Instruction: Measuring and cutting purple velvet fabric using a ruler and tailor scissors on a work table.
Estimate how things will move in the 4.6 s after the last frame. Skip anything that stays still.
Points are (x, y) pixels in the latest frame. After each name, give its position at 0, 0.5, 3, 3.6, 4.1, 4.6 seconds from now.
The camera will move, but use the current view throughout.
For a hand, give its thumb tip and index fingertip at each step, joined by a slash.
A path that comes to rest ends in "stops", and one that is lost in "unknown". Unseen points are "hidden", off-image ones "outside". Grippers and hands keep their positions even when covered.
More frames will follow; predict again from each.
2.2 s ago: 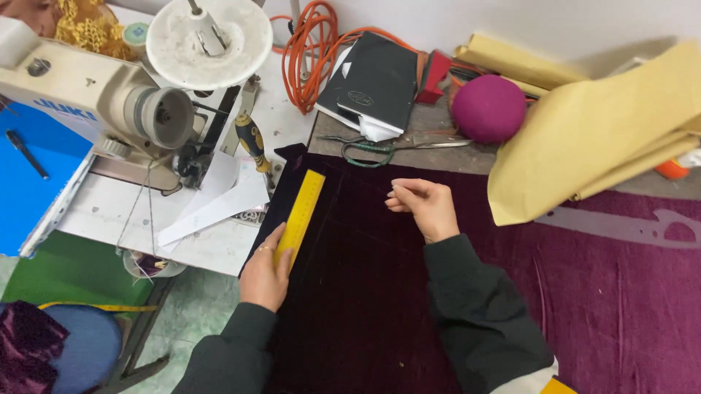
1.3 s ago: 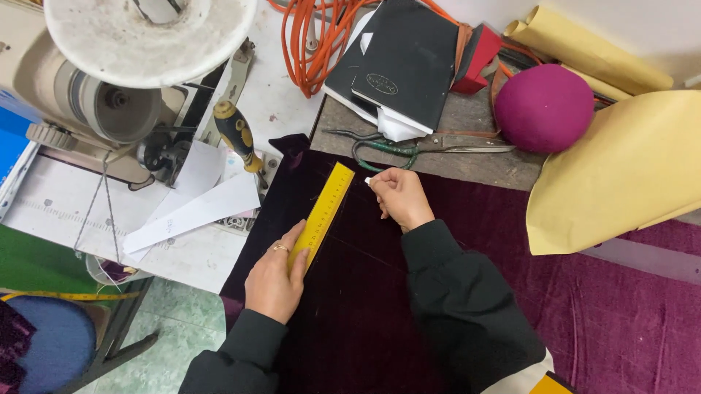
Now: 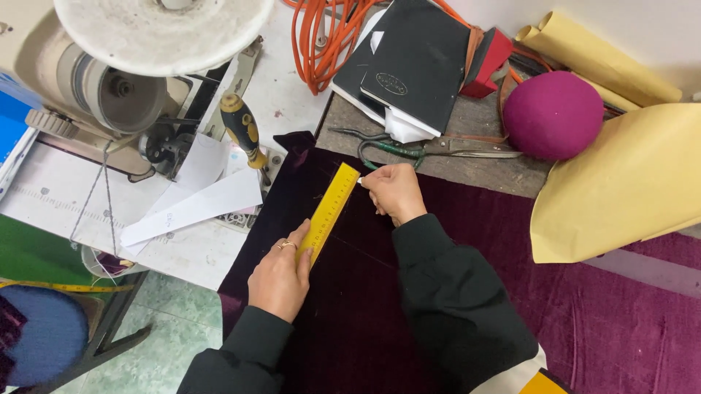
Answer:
yellow ruler: (329, 212) (320, 211) (183, 267) (237, 147) (239, 168) (233, 166)
green-handled tailor scissors: (425, 148) (425, 148) (444, 152) (531, 345) outside outside
small white tailor's chalk: (360, 181) (356, 226) hidden (463, 207) stops
left hand: (309, 251)/(308, 222) (300, 253)/(298, 224) outside/(108, 389) (181, 251)/(168, 214) (198, 284)/(198, 256) outside
right hand: (367, 182)/(362, 185) (363, 229)/(360, 240) (391, 151)/(382, 145) outside outside outside

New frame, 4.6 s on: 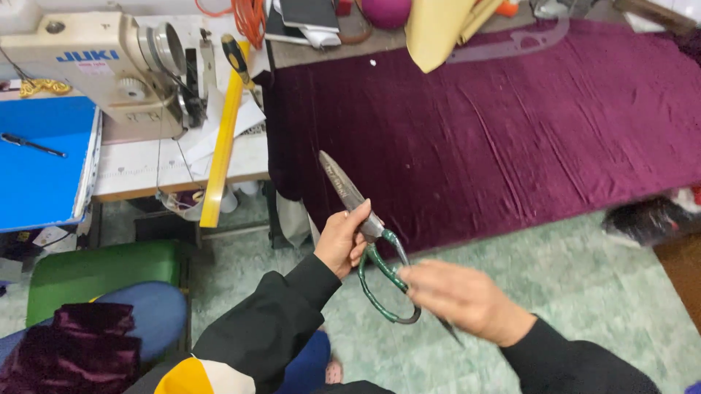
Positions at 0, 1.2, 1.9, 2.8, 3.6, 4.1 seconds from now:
green-handled tailor scissors: (375, 232) (390, 342) (373, 311) (351, 285) (348, 270) (343, 250)
left hand: (372, 202)/(368, 233) (314, 263)/(309, 263) (328, 251)/(326, 249) (325, 252)/(323, 249) (325, 254)/(323, 247) (302, 209)/(314, 192)
right hand: (421, 306)/(415, 297) (379, 348)/(385, 368) (368, 318)/(373, 340) (347, 281)/(336, 281) (337, 270)/(346, 293) (332, 248)/(341, 270)

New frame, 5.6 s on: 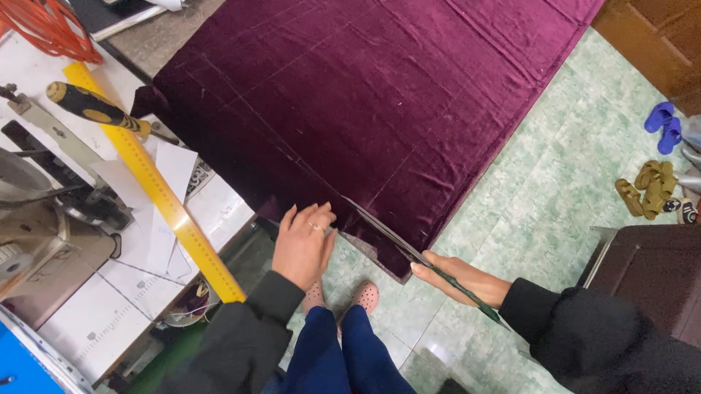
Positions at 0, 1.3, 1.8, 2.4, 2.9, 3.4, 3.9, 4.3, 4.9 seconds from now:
green-handled tailor scissors: (425, 262) (423, 257) (408, 249) (408, 245) (397, 238) (396, 236) (381, 223) (372, 217) (359, 212)
left hand: (335, 231)/(333, 219) (309, 210)/(314, 193) (306, 203)/(310, 191) (284, 176)/(285, 163) (288, 179)/(283, 165) (288, 178)/(281, 161) (282, 171)/(274, 165) (276, 169)/(272, 167) (275, 167)/(270, 158)
right hand: (412, 262)/(425, 278) (415, 259)/(421, 295) (390, 250)/(401, 261) (394, 248)/(411, 277) (380, 237)/(397, 258) (381, 237)/(400, 267) (362, 223)/(385, 245) (355, 219)/(378, 245) (339, 212)/(366, 239)

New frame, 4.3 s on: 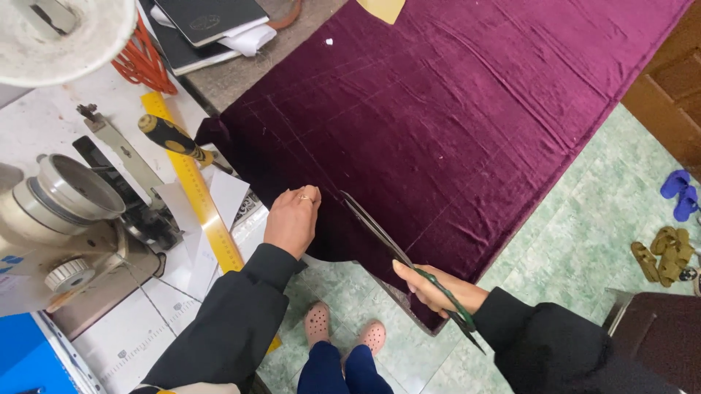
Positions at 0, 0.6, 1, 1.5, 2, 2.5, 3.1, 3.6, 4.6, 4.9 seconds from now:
green-handled tailor scissors: (410, 264) (399, 258) (383, 242) (382, 242) (366, 221) (356, 213) (352, 203) (352, 202) (340, 182) (327, 167)
left hand: (317, 205)/(315, 203) (318, 204)/(315, 195) (286, 177)/(282, 156) (286, 177)/(281, 155) (278, 167)/(272, 150) (272, 165)/(272, 159) (275, 163)/(273, 156) (269, 145)/(266, 131) (260, 151)/(256, 119) (259, 151)/(257, 119)
right hand: (394, 264)/(412, 291) (380, 256)/(403, 284) (372, 242)/(385, 264) (368, 241)/(387, 268) (350, 220)/(371, 245) (339, 213)/(372, 239) (335, 203)/(356, 228) (335, 205)/(357, 230) (324, 181)/(345, 209) (309, 166)/(331, 190)

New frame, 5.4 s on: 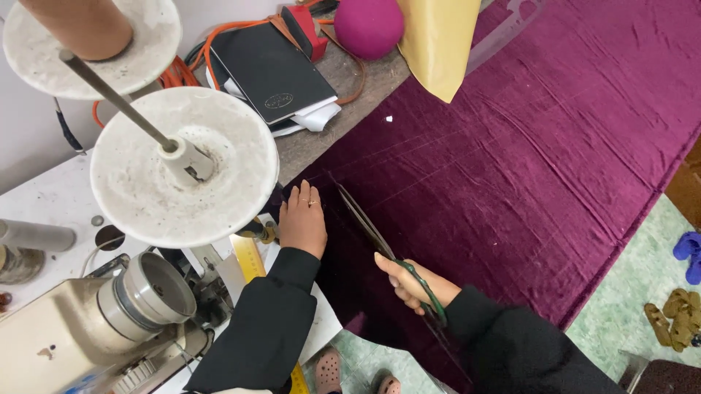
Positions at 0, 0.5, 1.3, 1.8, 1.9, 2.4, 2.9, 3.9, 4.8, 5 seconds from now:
green-handled tailor scissors: (391, 256) (379, 243) (380, 245) (409, 281) (409, 278) (403, 274) (402, 269) (394, 251) (377, 230) (377, 230)
right hand: (373, 254)/(395, 280) (361, 241)/(378, 267) (363, 243)/(379, 268) (393, 280)/(428, 307) (393, 278)/(426, 308) (392, 282)/(404, 299) (392, 280)/(400, 297) (381, 255)/(394, 279) (362, 228)/(375, 256) (361, 228)/(378, 255)

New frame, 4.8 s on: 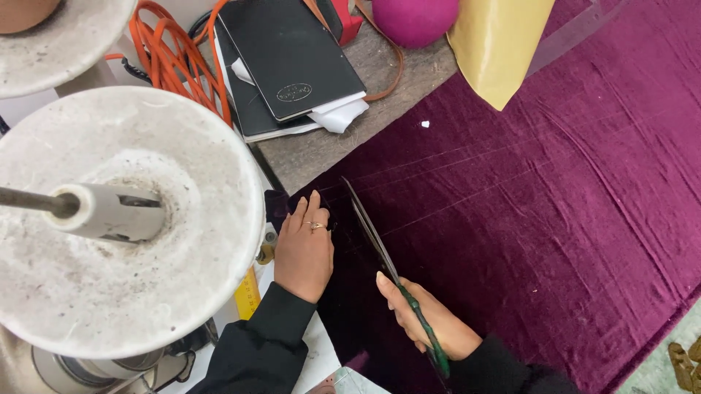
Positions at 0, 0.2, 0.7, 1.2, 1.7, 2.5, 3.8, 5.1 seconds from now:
green-handled tailor scissors: (394, 277) (393, 277) (392, 276) (393, 275) (383, 258) outside (577, 365) (538, 351)
narrow purple velvet strip: hidden hidden hidden hidden (347, 290) (347, 290) (342, 272) (338, 253)
left hand: (325, 234)/(328, 216) (325, 234)/(328, 217) (324, 233)/(327, 220) (324, 233)/(327, 217) (324, 235)/(325, 218) (376, 312)/(350, 256) (426, 378)/(390, 373) outside/(410, 364)
right hand: (375, 274)/(387, 309) (374, 273)/(390, 307) (375, 273)/(394, 310) (376, 271)/(404, 310) (361, 249)/(391, 286) outside (589, 379)/(603, 377) (556, 359)/(521, 362)

